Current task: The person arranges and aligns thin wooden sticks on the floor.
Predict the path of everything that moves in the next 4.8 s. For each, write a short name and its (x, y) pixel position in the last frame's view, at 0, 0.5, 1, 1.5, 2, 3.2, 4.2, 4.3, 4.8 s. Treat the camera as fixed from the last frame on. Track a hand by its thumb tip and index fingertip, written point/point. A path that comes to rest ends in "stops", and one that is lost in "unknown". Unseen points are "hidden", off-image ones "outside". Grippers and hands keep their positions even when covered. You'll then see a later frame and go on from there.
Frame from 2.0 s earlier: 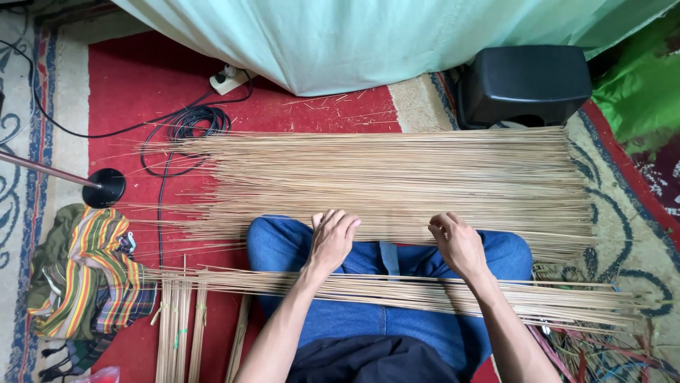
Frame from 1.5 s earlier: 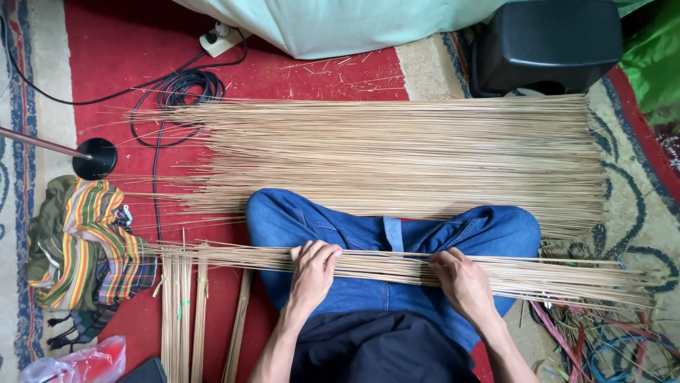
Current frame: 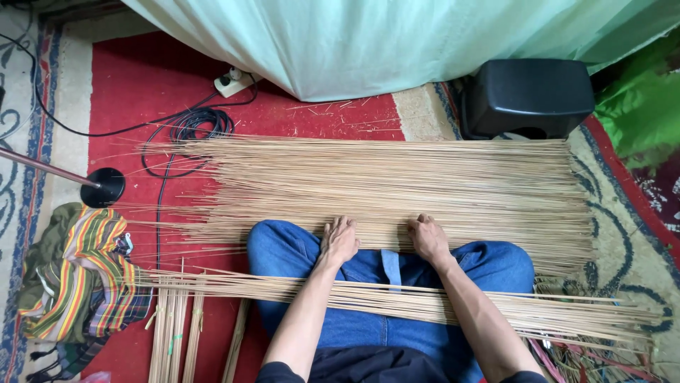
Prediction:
thin wooden stick: hidden hidden (396, 219) (394, 247) (392, 283) hidden hidden hidden hidden
left hand: (356, 241)/(353, 227) (357, 233)/(354, 225) (361, 220)/(361, 220) (360, 245)/(361, 244) (348, 287)/(347, 282) (361, 232)/(359, 219) (353, 239)/(353, 219) (354, 237)/(353, 220) (353, 221)/(352, 222)
right hand: (410, 234)/(410, 231) (410, 233)/(412, 232) (420, 227)/(417, 227) (433, 250)/(426, 250) (434, 300)/(427, 293) (409, 233)/(411, 228) (416, 227)/(410, 228) (414, 227)/(410, 228) (414, 223)/(413, 223)

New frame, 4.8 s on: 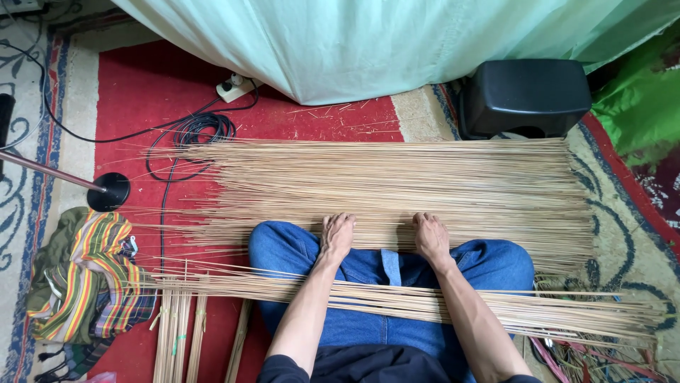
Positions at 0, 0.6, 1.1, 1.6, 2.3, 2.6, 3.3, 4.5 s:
thin wooden stick: hidden (396, 219) (399, 271) (399, 273) hidden hidden hidden hidden
thin wooden stick: hidden hidden hidden hidden hidden hidden (392, 229) (392, 276)
left hand: (354, 222)/(354, 223) (354, 217)/(350, 218) (338, 267)/(336, 266) (337, 275)/(332, 271) (355, 247)/(352, 231) (355, 248)/(349, 234) (351, 229)/(349, 230) (344, 286)/(340, 281)
right hand: (415, 224)/(415, 224) (423, 220)/(423, 220) (437, 276)/(434, 274) (433, 290)/(432, 288) (412, 242)/(413, 235) (417, 235)/(411, 236) (414, 231)/(414, 229) (421, 292)/(427, 289)

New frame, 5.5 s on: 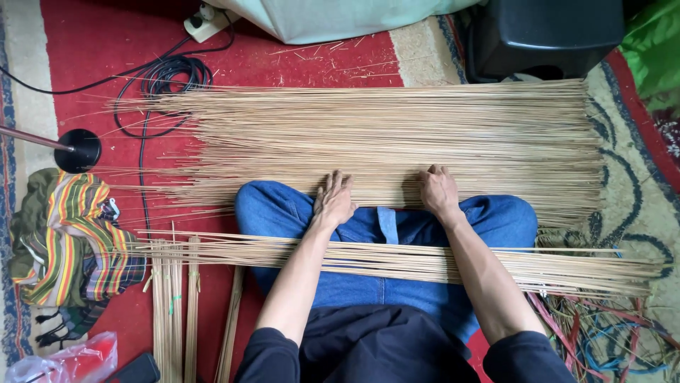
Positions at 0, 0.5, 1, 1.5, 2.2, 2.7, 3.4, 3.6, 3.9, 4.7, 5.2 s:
thin wooden stick: hidden hidden (396, 178) (404, 192) (396, 225) hidden hidden hidden hidden hidden hidden
thin wooden stick: hidden hidden hidden hidden hidden hidden hidden hidden hidden (405, 218) (406, 240)
left hand: (354, 206)/(349, 178) (353, 204)/(347, 178) (348, 186)/(346, 185) (350, 191)/(349, 188) (337, 232)/(331, 231) (350, 195)/(345, 186) (350, 201)/(346, 186) (352, 200)/(347, 185) (349, 195)/(347, 186) (330, 220)/(330, 217) (305, 253)/(307, 248)
right hand: (422, 184)/(419, 179) (422, 183)/(423, 181) (424, 182)/(425, 178) (449, 199)/(451, 194) (439, 240)/(442, 235) (415, 198)/(416, 188) (422, 184)/(414, 186) (420, 185)/(415, 188) (419, 186)/(416, 187) (460, 224)/(457, 220) (465, 255)/(460, 245)

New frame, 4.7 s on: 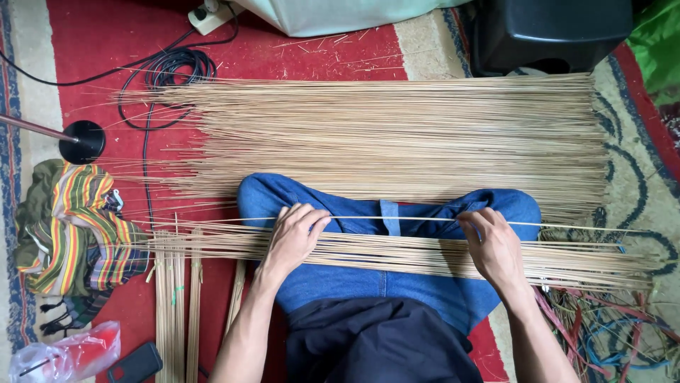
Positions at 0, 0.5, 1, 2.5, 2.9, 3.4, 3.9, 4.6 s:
thin wooden stick: (406, 218) (406, 239) (402, 242) hidden hidden hidden hidden hidden
thin wooden stick: hidden hidden hidden hidden hidden (396, 178) (405, 226) (400, 242)
left hand: (330, 220)/(330, 217) (306, 253)/(307, 248) (310, 245)/(307, 241) (346, 201)/(342, 188) (346, 200)/(341, 185) (344, 177)/(344, 176) (329, 224)/(338, 216) (327, 250)/(329, 243)
right hand: (461, 224)/(458, 220) (466, 255)/(461, 245) (454, 257)/(453, 248) (430, 184)/(424, 184) (432, 185)/(429, 184) (439, 181)/(438, 179) (464, 232)/(459, 229) (453, 259)/(452, 252)

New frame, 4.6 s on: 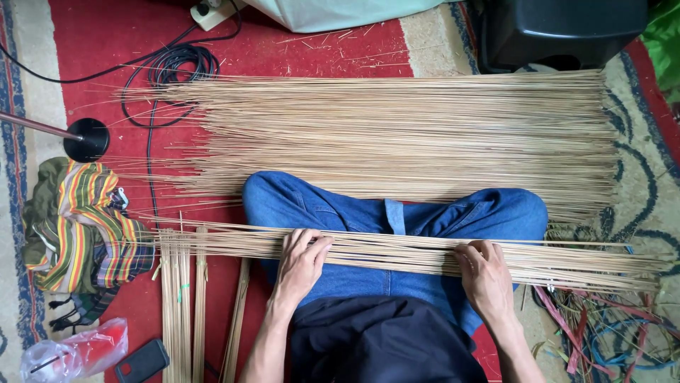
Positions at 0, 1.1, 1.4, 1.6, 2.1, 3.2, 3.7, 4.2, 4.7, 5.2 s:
thin wooden stick: hidden hidden hidden hidden hidden hidden hidden (403, 180) (410, 236) (405, 248)
left hand: (330, 246)/(332, 239) (352, 199)/(349, 187) (352, 198)/(350, 186) (351, 198)/(350, 186) (351, 198)/(349, 187) (349, 190)/(348, 190) (343, 190)/(350, 186) (355, 184)/(355, 182) (340, 236)/(343, 233) (333, 256)/(332, 254)
right hand: (457, 256)/(456, 249) (433, 188)/(427, 188) (434, 186)/(428, 190) (437, 185)/(427, 189) (430, 188)/(429, 189) (429, 189)/(433, 188) (429, 190)/(430, 190) (442, 183)/(443, 180) (466, 241)/(465, 238) (454, 264)/(451, 262)

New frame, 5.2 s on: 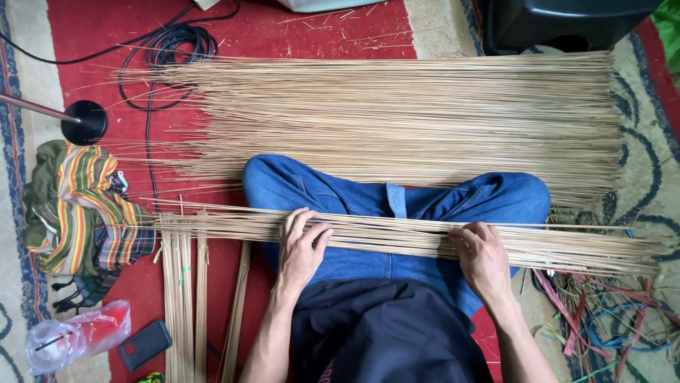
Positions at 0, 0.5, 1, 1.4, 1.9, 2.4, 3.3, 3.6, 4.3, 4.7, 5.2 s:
thin wooden stick: hidden hidden hidden hidden hidden hidden hidden (395, 165) (402, 171) (400, 220) (401, 220)
left hand: (333, 230)/(331, 228) (338, 230)/(331, 224) (356, 184)/(354, 173) (350, 182)/(347, 169) (343, 175)/(350, 166) (345, 175)/(350, 165) (341, 168)/(348, 169) (340, 167)/(348, 168) (342, 174)/(345, 171) (337, 218)/(343, 214) (338, 224)/(338, 222)
right hand: (452, 238)/(450, 237) (442, 234)/(445, 230) (433, 183)/(434, 175) (437, 169)/(435, 166) (437, 166)/(431, 171) (439, 167)/(432, 165) (431, 174)/(432, 171) (428, 174)/(431, 172) (455, 177)/(452, 172) (453, 231)/(453, 227) (444, 236)/(448, 232)

